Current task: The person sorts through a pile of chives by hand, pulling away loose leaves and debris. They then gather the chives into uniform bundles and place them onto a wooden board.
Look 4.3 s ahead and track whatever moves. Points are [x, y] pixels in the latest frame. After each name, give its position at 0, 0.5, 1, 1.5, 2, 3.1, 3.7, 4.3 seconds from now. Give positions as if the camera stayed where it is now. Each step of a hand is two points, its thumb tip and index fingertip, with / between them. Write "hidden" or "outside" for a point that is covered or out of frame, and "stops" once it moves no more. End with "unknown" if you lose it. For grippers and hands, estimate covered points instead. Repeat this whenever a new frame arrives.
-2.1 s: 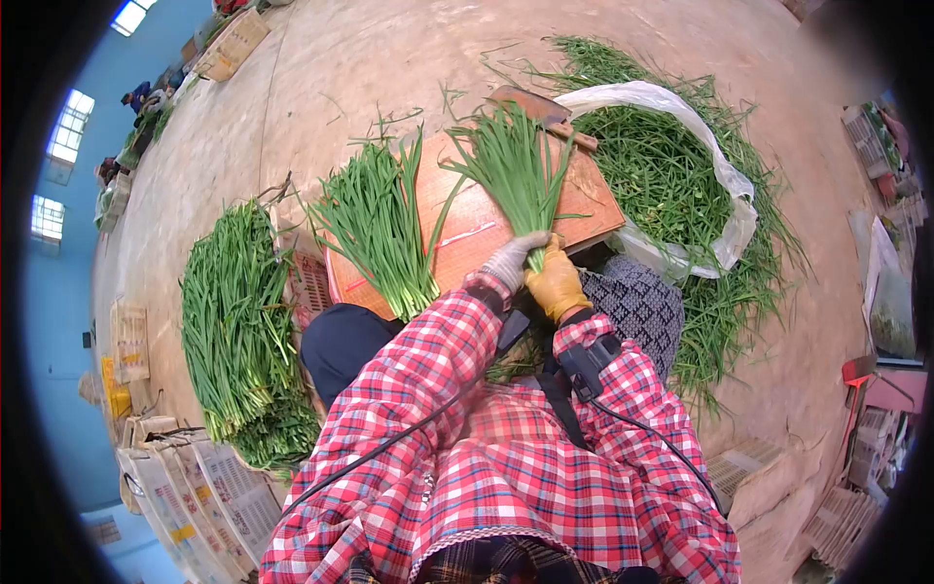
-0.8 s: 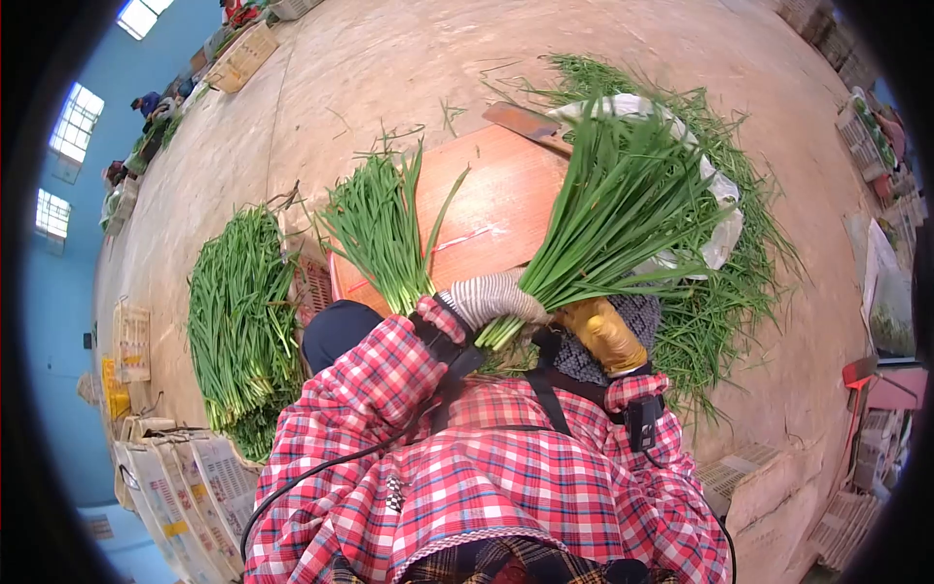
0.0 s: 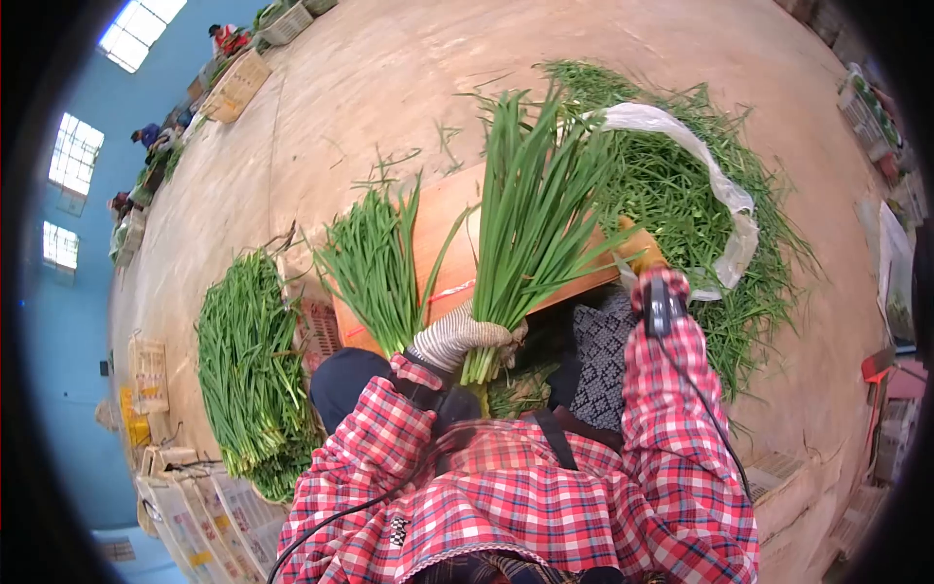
bunch of green chives: [522, 234] [679, 363] [798, 374] [866, 332] [665, 348] [516, 301] [526, 304] [546, 298]
left hand: [510, 336]/[520, 323] [570, 429]/[581, 417] [650, 411]/[685, 350] [697, 352]/[699, 271] [682, 303]/[694, 288] [477, 264]/[485, 262] [485, 264]/[501, 265] [484, 260]/[511, 252]
right hand: [608, 243]/[609, 230] [735, 385]/[705, 281] [891, 335]/[885, 307] [870, 301]/[855, 281] [631, 239]/[658, 163] [648, 349]/[658, 320] [687, 368]/[705, 344] [687, 393]/[670, 376]

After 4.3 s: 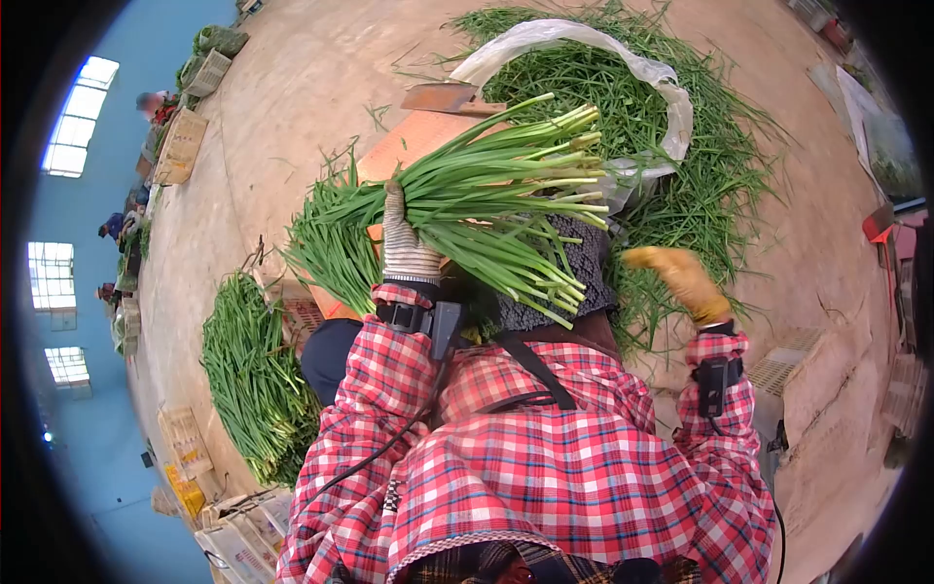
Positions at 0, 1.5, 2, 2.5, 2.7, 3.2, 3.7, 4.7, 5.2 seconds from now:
bunch of green chives: [464, 204] [449, 202] [444, 200] [462, 207] [461, 207] [458, 213] [459, 223] [458, 223] [456, 236]
left hand: [390, 186]/[418, 175] [392, 185]/[413, 181] [390, 189]/[406, 183] [414, 187]/[429, 184] [407, 188]/[422, 183] [397, 192]/[423, 183] [396, 197]/[421, 189] [391, 194]/[420, 188] [386, 194]/[415, 183]
right hand: [649, 259]/[630, 250] [640, 219]/[613, 223] [534, 254]/[559, 241] [654, 256]/[658, 263] [705, 271]/[718, 253] [645, 245]/[636, 263] [571, 214]/[570, 169] [651, 238]/[659, 173] [592, 245]/[585, 233]

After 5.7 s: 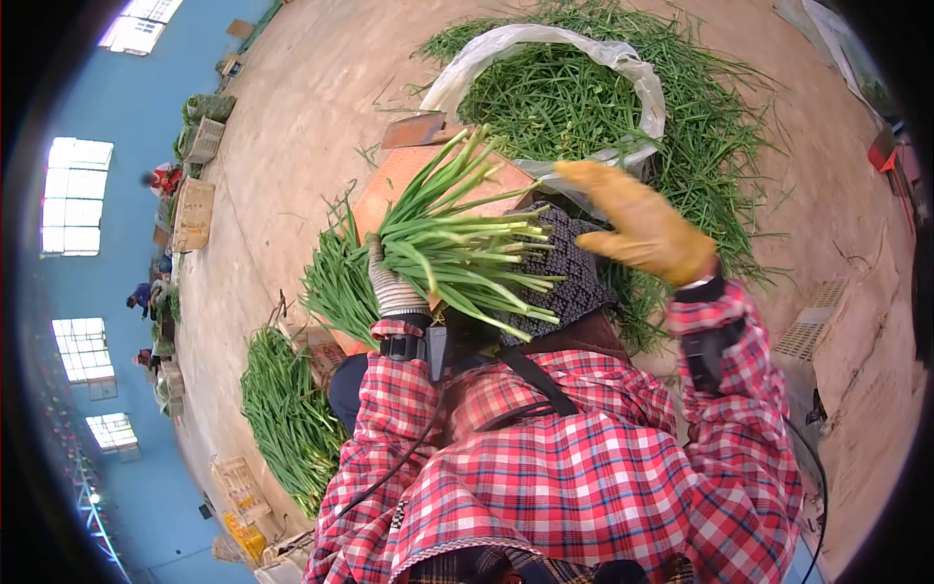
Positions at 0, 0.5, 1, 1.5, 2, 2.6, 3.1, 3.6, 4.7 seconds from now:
bunch of green chives: [430, 245] [457, 239] [442, 248] [442, 247] [442, 243] [444, 251] [444, 245] [434, 243] [424, 246]
left hand: [370, 235]/[394, 225] [402, 223]/[419, 219] [389, 235]/[404, 232] [384, 239]/[398, 235] [385, 232]/[400, 229] [390, 236]/[404, 233] [391, 233]/[406, 229] [382, 234]/[403, 229] [373, 241]/[393, 232]
right hand: [588, 238]/[568, 166] [585, 237]/[584, 236] [687, 198]/[691, 161] [665, 174]/[646, 188] [528, 207]/[515, 208] [633, 198]/[606, 229] [507, 228]/[496, 202] [661, 231]/[669, 234] [659, 227]/[651, 190]

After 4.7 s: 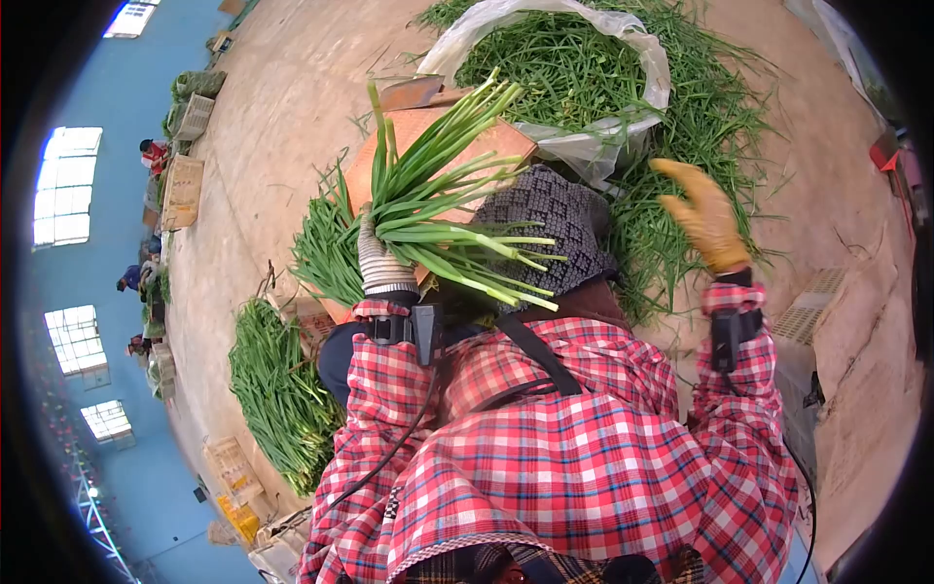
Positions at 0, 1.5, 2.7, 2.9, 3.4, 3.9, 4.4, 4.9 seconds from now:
bunch of green chives: [416, 212] [301, 57] [481, 267] [500, 275] [457, 259] [460, 274] [499, 295] [500, 291]
gray patterned cloth: [552, 234] [552, 234] [552, 234] [552, 234] [552, 234] [552, 234] [597, 244] [584, 221]
left hand: [362, 207]/[384, 197] [284, 227]/[323, 199] [474, 314]/[506, 281] [486, 320]/[518, 289] [454, 293]/[479, 281] [453, 310]/[473, 289] [484, 331]/[496, 323] [493, 326]/[500, 320]
right hand: [668, 200]/[662, 161] [263, 95]/[267, 90] [588, 144]/[570, 120] [565, 208]/[549, 184] [620, 250]/[603, 218] [530, 348]/[512, 332] [669, 206]/[643, 209] [602, 227]/[610, 223]

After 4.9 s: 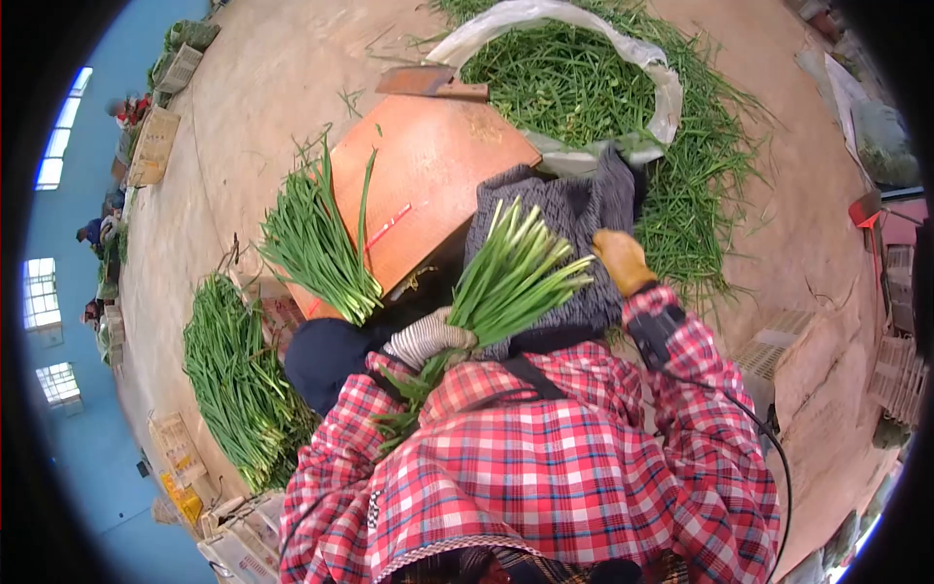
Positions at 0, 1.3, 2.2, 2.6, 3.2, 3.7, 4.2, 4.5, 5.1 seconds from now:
bunch of green chives: [489, 304] [479, 306] [467, 308] [465, 318] [433, 332] [466, 313] [411, 303] [444, 312] [422, 307]
gray patterned cloth: [572, 241] [543, 248] [543, 248] [565, 262] [536, 266] [452, 265] stops
left hand: [479, 339]/[484, 333] [469, 338]/[483, 333] [463, 334]/[474, 329] [451, 356]/[454, 349] [428, 381]/[433, 360] [453, 359]/[460, 333] [403, 347]/[420, 327] [428, 365]/[460, 321] [407, 343]/[438, 300]
right hand: [589, 249]/[596, 245] [560, 267]/[552, 249] [523, 258]/[522, 221] [617, 222]/[624, 195] [599, 246]/[584, 233] [532, 274]/[522, 251] [594, 220]/[592, 162] [503, 137]/[462, 106] [513, 231]/[496, 229]

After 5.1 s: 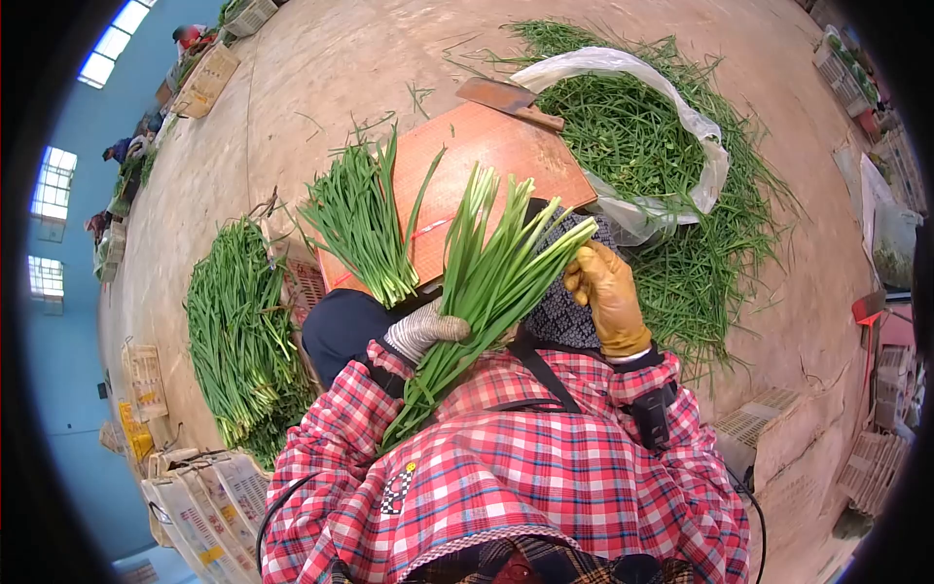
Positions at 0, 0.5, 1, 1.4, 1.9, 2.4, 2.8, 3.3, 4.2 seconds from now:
bunch of green chives: [482, 299] [505, 307] [560, 312] [799, 203] [718, 154] [712, 135] [586, 112] [561, 273] [573, 274]
left hand: [465, 328]/[492, 299] [490, 352]/[510, 314] [516, 357]/[550, 312] [507, 352]/[519, 356] [658, 376]/[678, 375] [730, 311]/[743, 263] [662, 166]/[684, 173] [488, 319]/[497, 273] [481, 328]/[501, 274]
right hand: [583, 252]/[565, 248] [639, 276]/[608, 212] [669, 200]/[658, 180] unknown

